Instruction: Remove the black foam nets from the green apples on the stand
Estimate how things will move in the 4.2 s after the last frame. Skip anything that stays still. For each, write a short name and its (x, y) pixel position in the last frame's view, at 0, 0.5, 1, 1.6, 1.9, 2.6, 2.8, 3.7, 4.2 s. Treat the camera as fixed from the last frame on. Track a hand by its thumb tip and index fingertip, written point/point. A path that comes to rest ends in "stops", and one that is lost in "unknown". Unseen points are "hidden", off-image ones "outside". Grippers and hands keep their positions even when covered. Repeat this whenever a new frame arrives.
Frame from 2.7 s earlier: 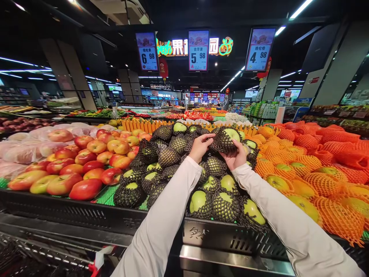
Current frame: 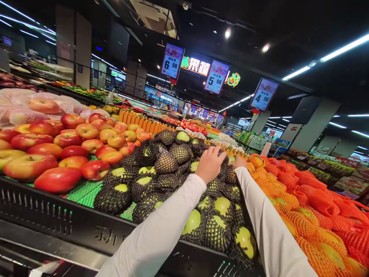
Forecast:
green apple: hidden (244, 168) (228, 185) (246, 170) (240, 173) (233, 178) (230, 182) (229, 183) (230, 186)
left hand: (218, 161)/(226, 155) (218, 160)/(216, 149) (213, 146)/(209, 157) (215, 147)/(209, 158) (215, 147)/(209, 159) (216, 148)/(210, 159) (217, 149)/(211, 159) (217, 151)/(212, 154) (211, 159)/(210, 149)
right hand: (225, 157)/(233, 156) (244, 165)/(251, 161) (223, 186)/(226, 175) (264, 165)/(247, 160) (248, 174)/(240, 164) (225, 186)/(233, 169) (226, 190)/(233, 176) (224, 197)/(228, 171) (226, 201)/(228, 171)

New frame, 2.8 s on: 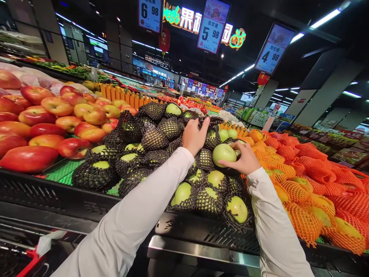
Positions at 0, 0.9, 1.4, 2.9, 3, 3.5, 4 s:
green apple: (224, 155) (224, 157) (224, 159) (233, 127) (224, 133) (225, 134) (199, 118)
black foam net: hidden hidden (201, 125) (219, 123) (218, 121) (211, 117) (169, 98)
left hand: (209, 118)/(202, 130) (209, 121)/(204, 125) (204, 131)/(201, 120) (210, 129)/(218, 118) (210, 128)/(216, 117) (205, 121)/(209, 106) (156, 97)/(158, 103)
right hand: (219, 163)/(228, 149) (218, 170)/(223, 144) (219, 174)/(222, 143) (224, 127)/(238, 122) (218, 134)/(228, 131) (219, 138)/(229, 130) (194, 118)/(206, 112)

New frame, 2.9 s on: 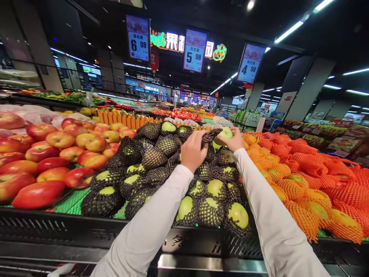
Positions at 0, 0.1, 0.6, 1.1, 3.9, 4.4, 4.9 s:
green apple: (224, 136) (217, 142) (218, 143) (192, 133) hidden (187, 136) (209, 139)
black foam net: (210, 138) (209, 136) (202, 133) (163, 121) (183, 135) (185, 134) (209, 139)
left hand: (203, 143)/(207, 133) (202, 143)/(206, 132) (197, 137)/(199, 125) (151, 122)/(153, 127) (177, 142)/(180, 140) (176, 140)/(177, 133) (192, 137)/(201, 127)
right hand: (216, 138)/(228, 131) (212, 144)/(221, 140) (213, 148)/(222, 139) (187, 134)/(198, 126) unknown

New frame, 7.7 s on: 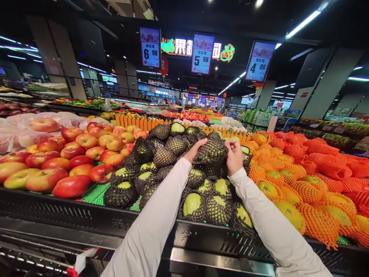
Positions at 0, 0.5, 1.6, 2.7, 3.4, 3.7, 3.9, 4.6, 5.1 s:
green apple: (211, 152) (205, 144) (210, 146) (211, 152) (229, 146) (227, 147) (227, 147) (222, 149) (206, 131)
black foam net: (212, 150) (205, 143) (210, 144) (211, 150) (227, 146) (226, 147) (226, 147) (222, 149) (205, 132)
left hand: (207, 138)/(208, 141) (197, 132)/(200, 133) unknown
right hand: (225, 141)/(227, 143) (217, 152)/(226, 144) (210, 156)/(222, 139) (206, 163)/(216, 145) (231, 147)/(235, 141) (228, 146)/(230, 143) (228, 146)/(231, 143) (232, 145)/(226, 143) (223, 150)/(224, 138)

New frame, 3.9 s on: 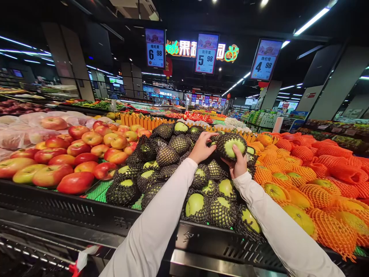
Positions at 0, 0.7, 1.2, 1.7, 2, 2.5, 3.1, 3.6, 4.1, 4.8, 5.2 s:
green apple: (232, 147) (227, 149) (210, 129) (231, 148) (250, 141) (265, 145) (247, 135) (231, 143) (233, 145) hidden hidden
black foam net: (231, 147) (226, 149) (209, 130) (230, 148) (249, 140) (264, 145) (246, 135) (231, 145) (233, 146) hidden hidden
black foam net: hidden hidden hidden hidden (202, 135) (197, 136) (191, 112) (192, 113) (194, 114) (172, 114) (175, 113)
left hand: (215, 146)/(220, 136) (223, 162)/(226, 135) (215, 142)/(200, 120) (223, 159)/(230, 134) (206, 141)/(208, 134) (204, 143)/(202, 144) (198, 131)/(190, 116) (199, 132)/(190, 117) (199, 132)/(191, 117) (191, 134)/(173, 121) (193, 133)/(177, 120)
right hand: (233, 145)/(236, 142) (237, 144)/(231, 142) (228, 150)/(229, 137) (220, 153)/(241, 135) (246, 141)/(260, 137) (267, 139)/(276, 146) (237, 135)/(256, 128) (223, 145)/(231, 139) (237, 143)/(242, 145) (198, 146)/(199, 145) (227, 130)/(230, 131)

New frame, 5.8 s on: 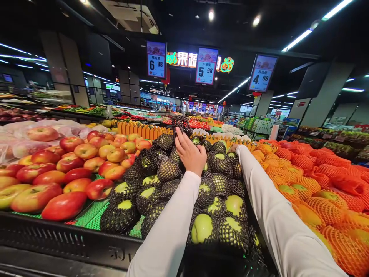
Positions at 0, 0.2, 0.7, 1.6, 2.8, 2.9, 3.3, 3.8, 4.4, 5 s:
green apple: hidden hidden (255, 132) (244, 160) (220, 164) stops
black foam net: (182, 125) (182, 123) (205, 132) (198, 135) (204, 135) (204, 136) (214, 145) (224, 150) (218, 157) (220, 161)
left hand: (198, 146)/(184, 132) (199, 146)/(185, 131) (212, 152)/(205, 135) (212, 158)/(204, 139) (206, 147)/(201, 135) (205, 147)/(201, 135) (208, 146)/(206, 138) (216, 149)/(212, 141) (214, 154)/(211, 148) (209, 159)/(213, 157)

